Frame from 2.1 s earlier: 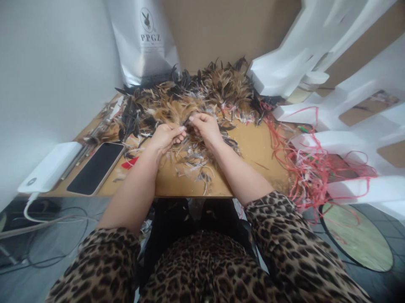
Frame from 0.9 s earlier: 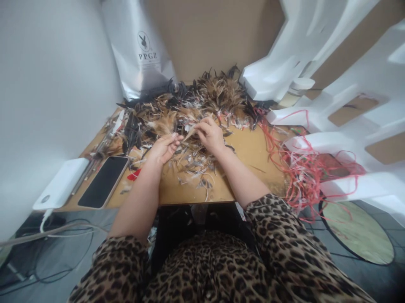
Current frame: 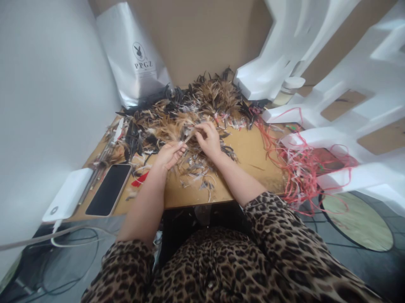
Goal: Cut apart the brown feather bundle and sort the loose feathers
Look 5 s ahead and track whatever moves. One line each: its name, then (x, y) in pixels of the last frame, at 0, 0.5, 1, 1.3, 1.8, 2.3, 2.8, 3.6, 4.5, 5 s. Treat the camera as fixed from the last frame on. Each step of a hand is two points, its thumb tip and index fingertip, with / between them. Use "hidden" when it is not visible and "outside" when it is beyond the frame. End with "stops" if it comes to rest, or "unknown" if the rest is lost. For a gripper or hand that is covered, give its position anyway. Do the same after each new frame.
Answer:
bunch of brown feathers: (170, 132) (176, 130) (181, 131) (182, 132) (182, 134) (170, 131) (168, 130) (168, 130) (171, 132) (177, 133)
left hand: (184, 143)/(184, 145) (186, 143)/(187, 145) (188, 145)/(188, 147) (189, 146)/(188, 149) (191, 147)/(189, 151) (180, 141)/(181, 143) (179, 140)/(180, 142) (180, 140)/(180, 141) (183, 144)/(183, 145) (186, 146)/(187, 147)
right hand: (198, 132)/(195, 129) (186, 138)/(190, 143) (187, 140)/(189, 144) (186, 141)/(188, 144) (185, 143)/(191, 147) (195, 146)/(195, 146) (194, 150)/(193, 151) (193, 139)/(194, 140) (199, 135)/(196, 134) (189, 141)/(190, 145)

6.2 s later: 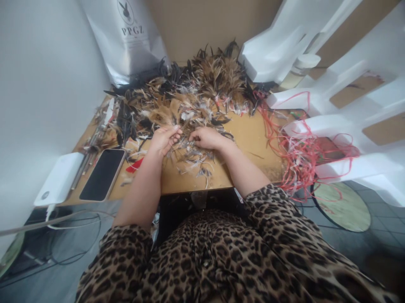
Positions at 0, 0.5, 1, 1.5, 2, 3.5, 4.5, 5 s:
bunch of brown feathers: (166, 114) (166, 115) (168, 114) (165, 114) (167, 113) (169, 111) (179, 114) (177, 114)
single brown feather: (187, 137) (190, 125) (189, 122) (184, 127) (185, 129) (183, 127) hidden hidden
left hand: (180, 127)/(179, 129) (179, 126)/(179, 128) (180, 127)/(181, 129) (179, 125)/(178, 127) (177, 124)/(177, 127) (180, 124)/(180, 127) (188, 130)/(187, 133) (188, 129)/(187, 131)
right hand: (196, 143)/(190, 141) (194, 118)/(198, 120) (196, 116)/(199, 117) (188, 131)/(189, 131) (190, 128)/(192, 129) (187, 127)/(187, 129) (187, 121)/(189, 125) (185, 120)/(188, 125)

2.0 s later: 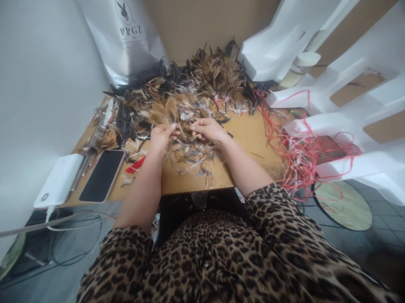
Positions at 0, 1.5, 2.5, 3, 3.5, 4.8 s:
bunch of brown feathers: (166, 113) (169, 111) (178, 114) (176, 114) stops
left hand: (177, 124)/(176, 127) (179, 124)/(180, 128) (187, 130)/(187, 133) (187, 129)/(187, 131) stops
right hand: (190, 128)/(192, 129) (186, 127)/(187, 129) (186, 121)/(189, 125) (185, 121)/(187, 125) (184, 121)/(185, 125) (183, 125)/(184, 124)

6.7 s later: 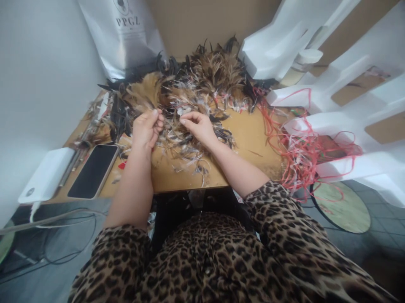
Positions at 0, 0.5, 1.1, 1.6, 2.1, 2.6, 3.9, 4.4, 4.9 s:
bunch of brown feathers: (146, 93) (135, 96) (132, 101) (134, 101) (130, 92) (163, 107) (182, 115) (187, 128) (175, 104)
red rubber band: hidden hidden hidden (156, 141) (179, 120) (182, 118) hidden hidden (182, 123)
left hand: (159, 109)/(160, 113) (148, 107)/(150, 110) (144, 110)/(146, 114) (146, 112)/(147, 115) (150, 107)/(150, 110) (174, 122)/(174, 124) (186, 132)/(181, 140) (192, 145)/(187, 151) (177, 117)/(178, 121)
right hand: (180, 120)/(181, 120) (162, 145)/(160, 146) (148, 147)/(147, 147) (160, 142)/(159, 143) (180, 121)/(182, 122) (189, 113)/(190, 115) (182, 125)/(181, 126) (179, 129)/(180, 131) (187, 127)/(188, 129)

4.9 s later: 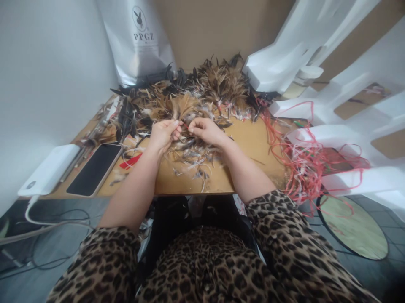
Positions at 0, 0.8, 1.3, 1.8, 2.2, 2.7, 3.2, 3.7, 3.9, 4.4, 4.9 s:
bunch of brown feathers: (180, 109) (199, 122) (187, 118) (199, 139) (191, 114) (190, 112) (193, 114) (193, 116) (186, 115) (184, 116) (184, 112)
left hand: (181, 121)/(181, 125) (191, 131)/(191, 136) (186, 131)/(183, 138) (190, 145)/(190, 149) (184, 132)/(183, 132) (184, 131)/(186, 133) (190, 130)/(185, 135) (189, 128)/(184, 132) (189, 129)/(187, 134) (188, 128)/(182, 136) (186, 125)/(181, 134)
right hand: (190, 131)/(191, 133) (193, 127)/(193, 130) (185, 132)/(185, 136) (190, 139)/(189, 140) (185, 128)/(187, 132) (186, 127)/(188, 128) (190, 128)/(191, 128) (191, 128)/(192, 129) (190, 129)/(191, 131) (185, 128)/(190, 132) (186, 121)/(187, 128)

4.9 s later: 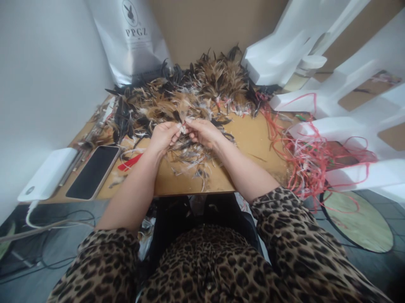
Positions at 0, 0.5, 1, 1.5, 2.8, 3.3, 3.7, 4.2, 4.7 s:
left hand: (184, 124)/(179, 133) (184, 124)/(179, 132) (184, 124)/(180, 132) (186, 128)/(182, 137) (187, 130)/(186, 130) (188, 134)/(186, 131) (189, 135)/(185, 134) (187, 134)/(184, 134) (186, 133)/(182, 133)
right hand: (184, 119)/(185, 127) (182, 126)/(185, 127) (184, 124)/(188, 126) (188, 130)/(189, 132) (188, 131)/(189, 132) (188, 130)/(188, 132) (186, 129)/(185, 132) (188, 132)/(184, 131) (188, 132)/(186, 134)

